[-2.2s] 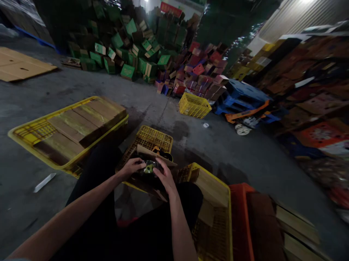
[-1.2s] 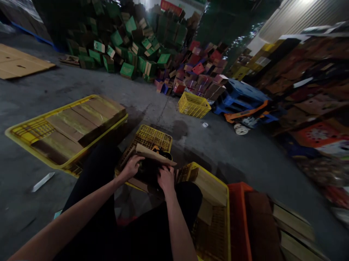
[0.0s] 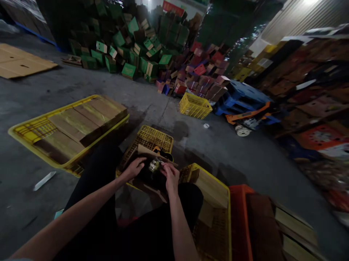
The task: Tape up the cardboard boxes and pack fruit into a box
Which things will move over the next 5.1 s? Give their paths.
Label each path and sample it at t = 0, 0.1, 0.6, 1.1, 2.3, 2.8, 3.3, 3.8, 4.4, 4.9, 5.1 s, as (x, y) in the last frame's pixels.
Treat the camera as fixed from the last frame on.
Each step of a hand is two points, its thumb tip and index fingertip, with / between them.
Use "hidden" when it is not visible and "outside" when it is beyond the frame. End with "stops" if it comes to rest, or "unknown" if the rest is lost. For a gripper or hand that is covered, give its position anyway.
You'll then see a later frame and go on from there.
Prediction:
left hand: (145, 164)/(147, 160) (147, 163)/(149, 159) (150, 167)/(152, 163) (147, 165)/(148, 161) (146, 164)/(149, 158) (146, 160)/(146, 165) (147, 161)/(149, 160) (147, 162)/(148, 163) (147, 161)/(147, 162) (147, 160)/(148, 166) (149, 166)/(150, 166)
right hand: (165, 165)/(163, 164) (165, 165)/(162, 164) (160, 165)/(160, 159) (163, 166)/(164, 163) (163, 165)/(162, 161) (162, 164)/(159, 165) (161, 165)/(158, 165) (159, 167)/(158, 159) (158, 168)/(157, 161) (161, 164)/(158, 164) (163, 164)/(160, 166)

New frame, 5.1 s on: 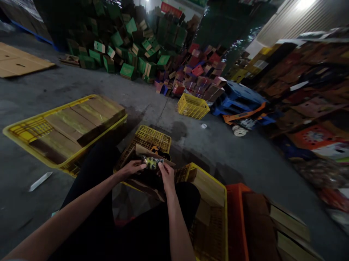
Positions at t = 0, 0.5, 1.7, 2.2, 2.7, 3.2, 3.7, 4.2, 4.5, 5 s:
plastic-wrapped green fruit: (152, 163) (150, 164) (159, 173) hidden hidden hidden hidden hidden hidden hidden
plastic-wrapped green fruit: hidden hidden hidden hidden hidden (143, 164) (149, 166) (148, 163) (150, 165) (151, 166)
left hand: (147, 165)/(148, 165) (145, 163)/(146, 156) (144, 166)/(144, 164) (144, 175)/(148, 174) unknown
right hand: (160, 163)/(157, 164) (157, 164)/(158, 156) (163, 170)/(161, 172) (161, 171)/(159, 173) (161, 168)/(157, 170) (161, 168)/(157, 167) (156, 166)/(154, 164) (154, 165)/(152, 162) (157, 164)/(155, 165) (160, 163)/(160, 160)

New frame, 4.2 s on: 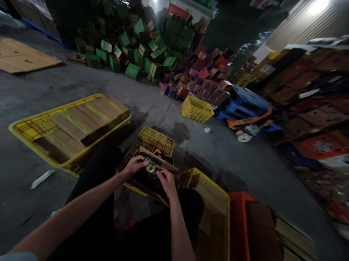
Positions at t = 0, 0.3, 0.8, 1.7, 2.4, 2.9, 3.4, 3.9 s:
left hand: (150, 162)/(147, 163) (150, 162)/(150, 160) (150, 166)/(152, 157) (151, 168)/(152, 160) (150, 166)/(151, 167) (150, 164)/(149, 164) (151, 173)/(154, 160) (150, 164)/(147, 167)
right hand: (158, 171)/(156, 167) (161, 170)/(158, 170) (164, 169)/(163, 165) (165, 170)/(164, 168) (165, 169)/(163, 173) (159, 173)/(163, 161) (164, 169)/(162, 165) (162, 169)/(158, 172)

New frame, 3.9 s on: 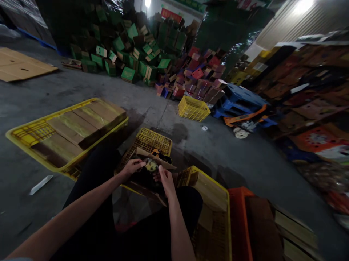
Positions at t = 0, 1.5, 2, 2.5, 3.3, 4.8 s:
plastic-wrapped green fruit: (151, 166) (161, 174) hidden hidden hidden hidden
right hand: (159, 166)/(155, 171) (165, 175)/(162, 170) (163, 172)/(163, 170) (164, 170)/(164, 163) (158, 165)/(157, 162) (161, 166)/(159, 161)

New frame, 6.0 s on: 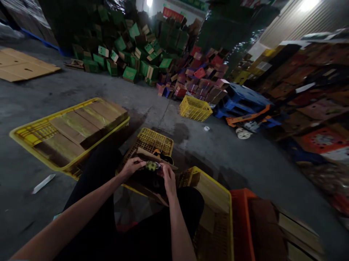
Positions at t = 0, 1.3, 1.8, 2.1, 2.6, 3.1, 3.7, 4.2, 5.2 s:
plastic-wrapped green fruit: (152, 166) (160, 168) (156, 173) hidden hidden hidden hidden hidden hidden
plastic-wrapped green fruit: hidden hidden hidden hidden (150, 163) (154, 164) (158, 162) (158, 158) (157, 166)
left hand: (146, 163)/(144, 165) (142, 160)/(143, 155) (149, 168)/(149, 170) (146, 165)/(146, 167) (147, 162)/(148, 160) (155, 168)/(156, 162) (153, 162)/(152, 157) (153, 155)/(150, 158) (151, 164)/(154, 159)
right hand: (164, 167)/(160, 164) (168, 167)/(166, 168) (161, 169)/(158, 172) (156, 173)/(154, 172) (157, 170)/(155, 164) (163, 162)/(160, 161) (166, 161)/(164, 161) (168, 160)/(165, 161) (164, 165)/(162, 164)

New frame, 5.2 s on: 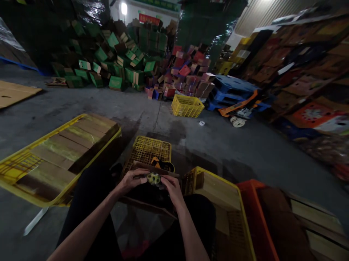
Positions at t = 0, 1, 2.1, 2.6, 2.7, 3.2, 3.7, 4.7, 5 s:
plastic-wrapped green fruit: (154, 179) (152, 176) (155, 185) (154, 188) (153, 188) (153, 188) (154, 189) (146, 173) (151, 178)
left hand: (147, 179)/(149, 173) (145, 169)/(142, 176) (133, 178)/(139, 172) unknown
right hand: (162, 177)/(159, 175) (164, 175)/(163, 174) (163, 181)/(160, 176) (161, 183)/(156, 178) (160, 183)/(156, 179) (159, 184)/(156, 179) (160, 183)/(156, 179) (154, 181)/(151, 176) (160, 178)/(158, 176)

